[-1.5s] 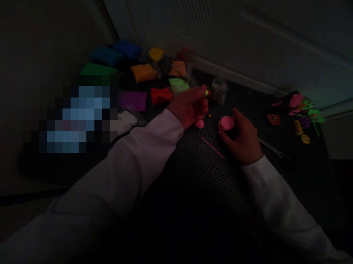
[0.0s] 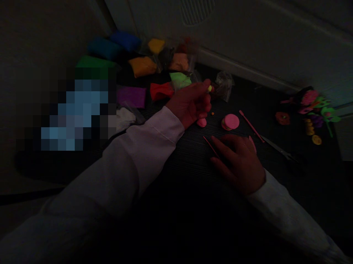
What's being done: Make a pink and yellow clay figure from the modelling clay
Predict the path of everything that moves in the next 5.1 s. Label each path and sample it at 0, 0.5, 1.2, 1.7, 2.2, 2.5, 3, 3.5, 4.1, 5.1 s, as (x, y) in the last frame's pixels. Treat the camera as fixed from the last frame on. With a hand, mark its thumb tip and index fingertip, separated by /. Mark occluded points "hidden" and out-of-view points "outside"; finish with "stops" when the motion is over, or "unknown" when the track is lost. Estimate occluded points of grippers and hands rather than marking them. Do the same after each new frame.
thin pink clay strand: (211, 147) (204, 140) (204, 140) (206, 138) (202, 140) (202, 139) (208, 143) hidden hidden (204, 141)
right hand: (214, 159)/(212, 140) (207, 167)/(205, 142) (206, 167)/(206, 141) (207, 166)/(207, 140) (205, 167)/(204, 141) (205, 166)/(204, 140) (207, 162)/(208, 135) (202, 161)/(202, 137) (203, 160)/(204, 134) (210, 170)/(207, 144)

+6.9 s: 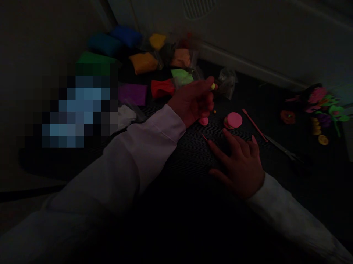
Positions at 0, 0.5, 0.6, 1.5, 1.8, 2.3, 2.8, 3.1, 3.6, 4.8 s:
thin pink clay strand: (205, 138) (210, 140) (213, 146) (208, 146) (208, 146) (215, 148) (212, 148) (212, 149) (216, 148) (211, 153)
right hand: (210, 171)/(209, 143) (211, 167)/(212, 140) (214, 166)/(217, 137) (216, 177)/(213, 151) (215, 178)/(211, 151) (221, 177)/(220, 150) (218, 183)/(215, 154) (218, 183)/(215, 154) (228, 162)/(228, 148) (220, 159)/(217, 149)

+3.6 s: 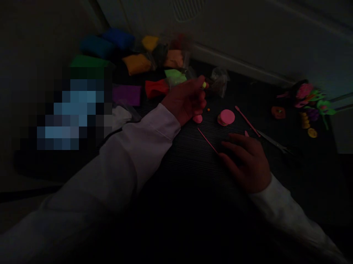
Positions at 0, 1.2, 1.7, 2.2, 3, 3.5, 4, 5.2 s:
small yellow clay ball: (204, 85) (204, 84) (205, 84) (205, 84) (208, 86) (220, 105) (223, 114) (185, 67)
pink plastic clay knife: (247, 134) (247, 134) (247, 134) (249, 142) (251, 143) (250, 139) (238, 146) (229, 150)
left hand: (203, 77)/(205, 87) (206, 73)/(203, 88) (206, 76)/(203, 87) (204, 77)/(203, 86) (207, 80)/(205, 86) (219, 107)/(225, 104) (224, 118)/(226, 116) (182, 62)/(188, 66)
right hand: (223, 157)/(222, 144) (215, 155)/(211, 146) (222, 156)/(219, 151) (249, 154)/(251, 147) (251, 156)/(254, 146) (254, 151)/(253, 141) (241, 163)/(241, 147) (229, 165)/(228, 150)

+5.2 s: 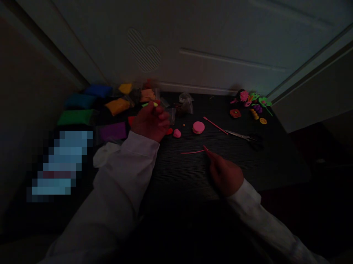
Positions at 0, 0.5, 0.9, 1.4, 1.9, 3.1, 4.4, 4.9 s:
small yellow clay ball: (156, 104) (180, 121) hidden hidden hidden (181, 122) stops
pink plastic clay knife: (208, 151) (210, 150) (217, 149) (216, 149) (216, 149) (210, 153) (227, 150) (230, 155)
tiny orange clay piece: (184, 125) (184, 125) (184, 125) (184, 125) (191, 131) (190, 137) hidden (197, 169)
left hand: (153, 101)/(157, 103) (184, 124)/(183, 121) (181, 123)/(181, 123) (182, 125)/(182, 124) (191, 134)/(190, 130) (191, 138)/(188, 136) (197, 176)/(201, 166) (171, 156)/(173, 154)
right hand: (212, 163)/(208, 152) (214, 162)/(209, 150) (220, 158)/(217, 148) (220, 159)/(217, 148) (219, 159)/(216, 148) (213, 164)/(209, 152) (229, 163)/(225, 151) (207, 191)/(197, 171)

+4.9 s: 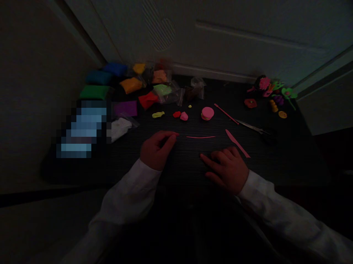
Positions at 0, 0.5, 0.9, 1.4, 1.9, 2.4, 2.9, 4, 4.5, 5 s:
tiny orange clay piece: (200, 154) (200, 154) (199, 154) (201, 156) (202, 159) (203, 161) stops
right hand: (207, 175)/(200, 156) (206, 176)/(200, 155) (206, 177)/(200, 155) (207, 172)/(202, 152) (194, 145)/(200, 148) (193, 152)/(198, 155) (214, 162)/(207, 154) (206, 179)/(203, 159) stops

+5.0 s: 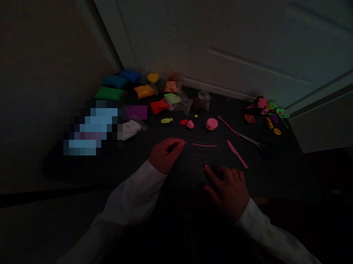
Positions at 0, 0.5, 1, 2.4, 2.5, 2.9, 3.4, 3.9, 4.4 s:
tiny orange clay piece: (205, 169) (203, 163) (202, 163) (204, 165) hidden hidden hidden hidden (203, 162)
right hand: (206, 187)/(206, 167) (203, 184)/(204, 163) (202, 179)/(203, 159) (205, 189)/(207, 167) (204, 188)/(204, 167) (197, 184)/(201, 161) (196, 182)/(201, 159) (197, 181)/(201, 159) (204, 177)/(206, 158)

